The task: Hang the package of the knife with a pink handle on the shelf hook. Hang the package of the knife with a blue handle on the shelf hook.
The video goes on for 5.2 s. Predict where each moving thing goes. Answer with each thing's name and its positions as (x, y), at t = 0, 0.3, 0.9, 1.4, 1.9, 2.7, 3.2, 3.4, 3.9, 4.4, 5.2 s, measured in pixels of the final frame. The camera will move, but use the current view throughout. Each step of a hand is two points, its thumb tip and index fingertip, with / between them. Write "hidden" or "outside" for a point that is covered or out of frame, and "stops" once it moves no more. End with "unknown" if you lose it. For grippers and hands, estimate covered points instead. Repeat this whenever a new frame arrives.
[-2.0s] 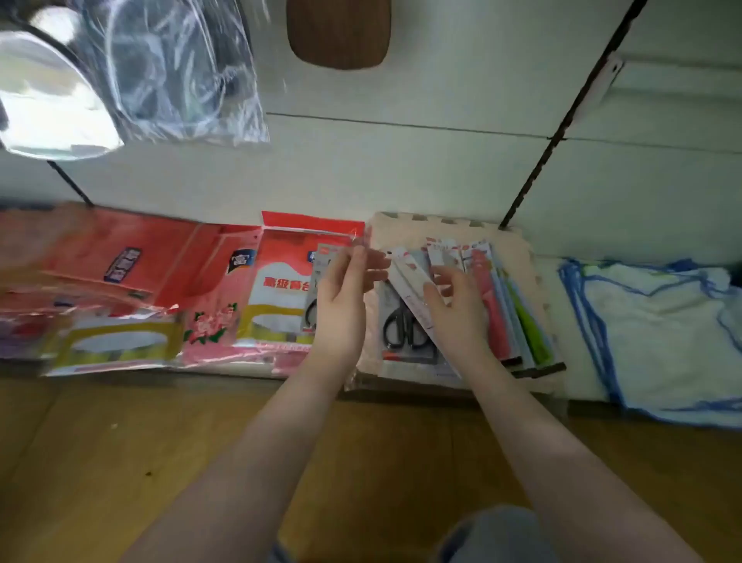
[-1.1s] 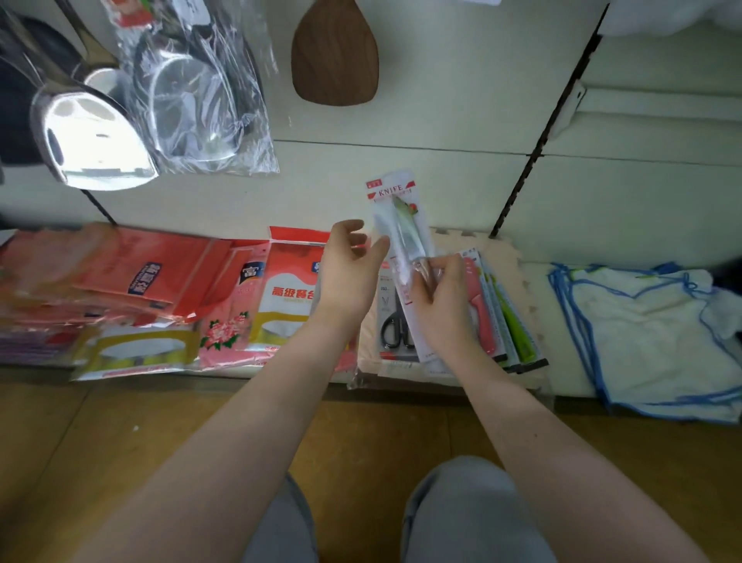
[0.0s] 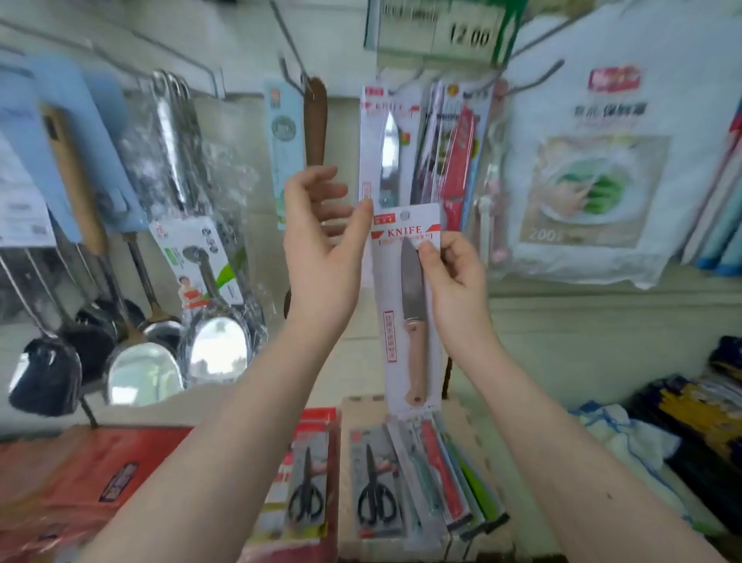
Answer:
packaged knife with pink handle: (410, 311) (416, 255) (434, 215) (433, 219) (415, 222) (391, 196) stops
packaged knife with blue handle: (420, 470) (420, 470) (420, 470) (420, 470) (420, 470) (420, 470) (420, 470) (420, 470) (420, 470) (402, 454) (396, 436)
green price tag: (443, 29) (443, 29) outside outside outside (441, 29) stops
left hand: (366, 200)/(338, 174) (386, 95)/(350, 31) outside outside outside (392, 187)/(395, 178) (373, 285)/(362, 325) (369, 337)/(355, 369) (353, 445)/(343, 471) (360, 436)/(355, 451) (398, 391)/(398, 382)
right hand: (421, 240)/(417, 248) (429, 171)/(422, 173) (462, 96)/(449, 118) (449, 93)/(437, 111) (430, 116)/(439, 137) (421, 193)/(429, 166) (411, 298)/(405, 299) (412, 358)/(403, 355) (412, 459)/(423, 463) (416, 456)/(427, 446) (405, 395)/(419, 393)

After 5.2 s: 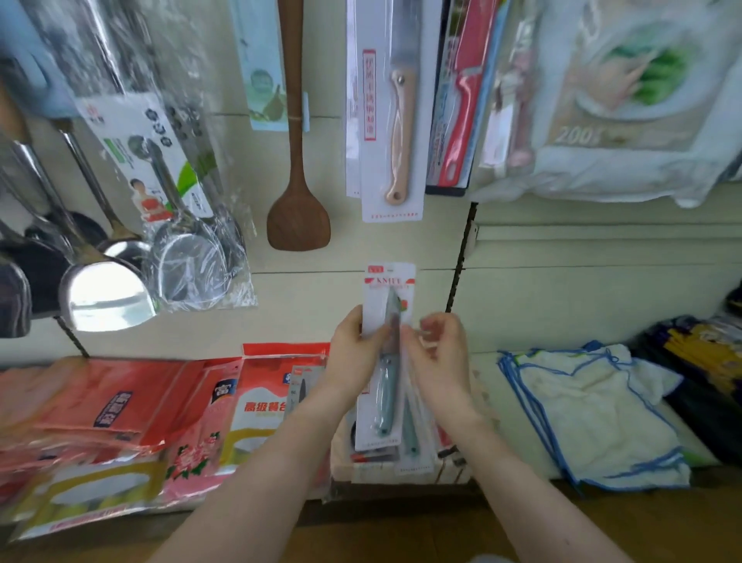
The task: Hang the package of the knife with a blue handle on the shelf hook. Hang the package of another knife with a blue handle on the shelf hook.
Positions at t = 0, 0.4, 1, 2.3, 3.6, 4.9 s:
packaged knife with blue handle: (386, 358) (399, 328) (400, 42) (429, 55) (385, 143) (385, 143)
packaged knife with blue handle: (414, 435) (414, 435) (414, 435) (414, 435) (414, 435) (407, 404)
left hand: (392, 318)/(394, 309) (399, 275)/(399, 261) outside outside (371, 206)/(375, 179) (359, 369)/(356, 361)
right hand: (400, 322)/(416, 320) (402, 255)/(401, 253) outside outside (399, 238)/(411, 224) (410, 408)/(421, 399)

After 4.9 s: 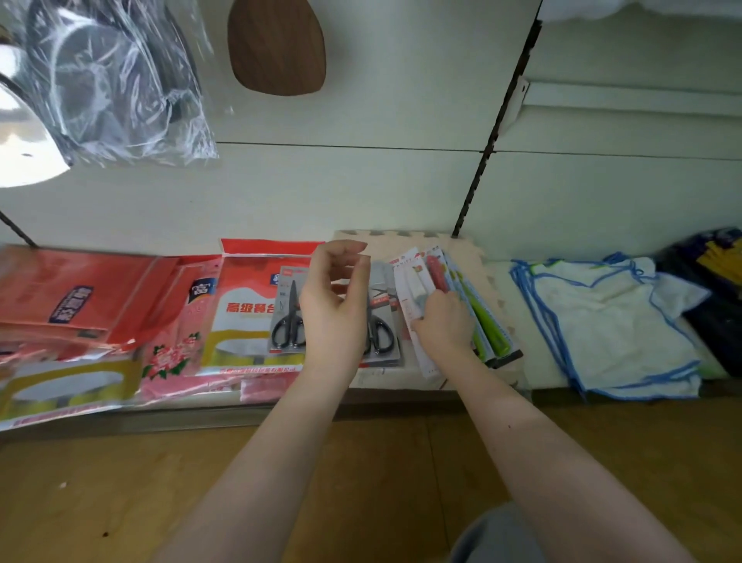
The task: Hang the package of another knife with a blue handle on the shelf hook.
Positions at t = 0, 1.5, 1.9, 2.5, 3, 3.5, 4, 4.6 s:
packaged knife with blue handle: (417, 308) (423, 124) outside outside outside outside outside outside
left hand: (365, 257)/(362, 247) outside unknown
right hand: (419, 313)/(431, 304) outside unknown

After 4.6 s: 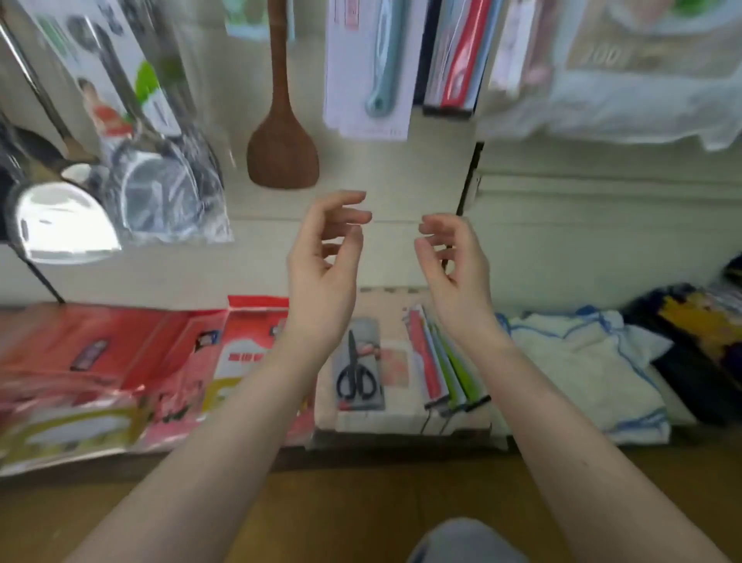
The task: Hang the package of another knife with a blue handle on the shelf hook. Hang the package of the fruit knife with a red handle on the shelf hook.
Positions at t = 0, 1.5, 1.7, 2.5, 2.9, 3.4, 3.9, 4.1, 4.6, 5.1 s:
packaged red fruit knife: (425, 358) (421, 348) (420, 348) (377, 305) (374, 310) (410, 287) (470, 96) outside outside (497, 4)
left hand: (353, 228)/(361, 199) (344, 311)/(351, 294) (346, 309)/(353, 292) (359, 311)/(353, 292) (350, 300)/(354, 299) (393, 265)/(393, 274) outside outside outside outside
right hand: (421, 237)/(423, 219) (424, 361)/(446, 351) (426, 364)/(448, 350) (371, 343)/(386, 332) (365, 345)/(374, 328) (400, 232)/(405, 224) outside outside outside outside

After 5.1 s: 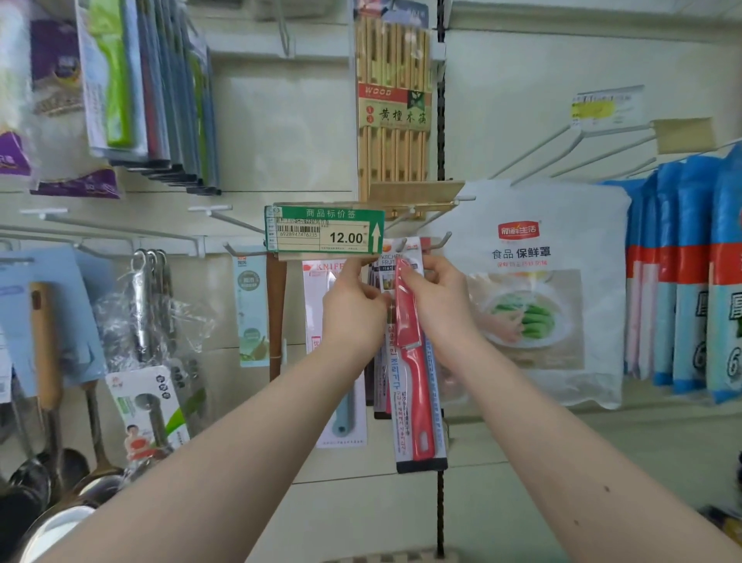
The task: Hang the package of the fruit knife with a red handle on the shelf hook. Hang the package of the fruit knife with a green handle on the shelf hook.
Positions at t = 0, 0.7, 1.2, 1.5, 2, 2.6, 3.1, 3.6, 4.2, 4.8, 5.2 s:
packaged red fruit knife: (412, 348) (391, 333) (399, 336) stops
left hand: (388, 288)/(382, 254) (383, 301)/(373, 265) (366, 341)/(376, 309) (321, 463)/(330, 425) outside outside outside outside outside outside outside
right hand: (400, 261)/(398, 257) (400, 280)/(421, 257) (408, 344)/(417, 309) (405, 454)/(406, 423) outside/(405, 562) outside outside outside outside outside outside

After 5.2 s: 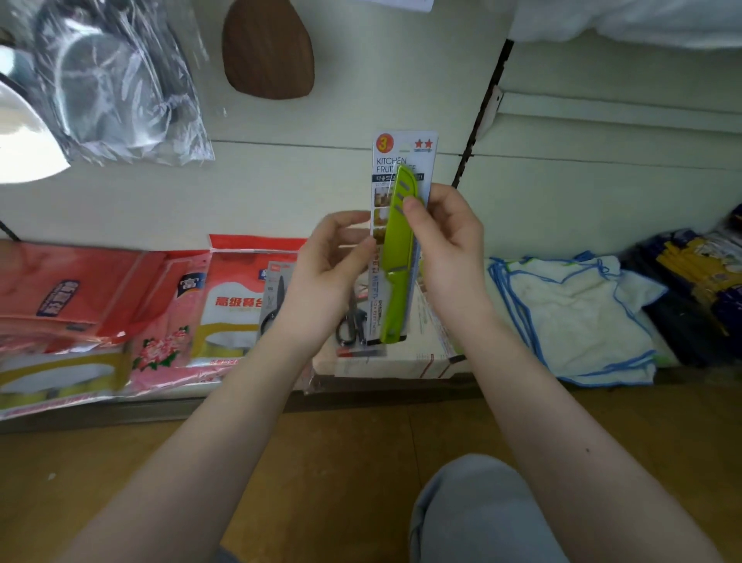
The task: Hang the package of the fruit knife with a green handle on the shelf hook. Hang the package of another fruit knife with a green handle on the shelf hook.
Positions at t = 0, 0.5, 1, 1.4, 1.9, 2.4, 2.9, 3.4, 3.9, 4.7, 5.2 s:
packaged green fruit knife: (398, 244) (457, 129) outside outside outside outside outside outside outside hidden hidden
packaged green fruit knife: (470, 309) (470, 309) (470, 309) (470, 309) (470, 309) (470, 309) (470, 309) (470, 309) (470, 309) (470, 309) (433, 291)
left hand: (371, 235)/(374, 218) (465, 23)/outside outside unknown
right hand: (405, 201)/(400, 197) outside outside unknown

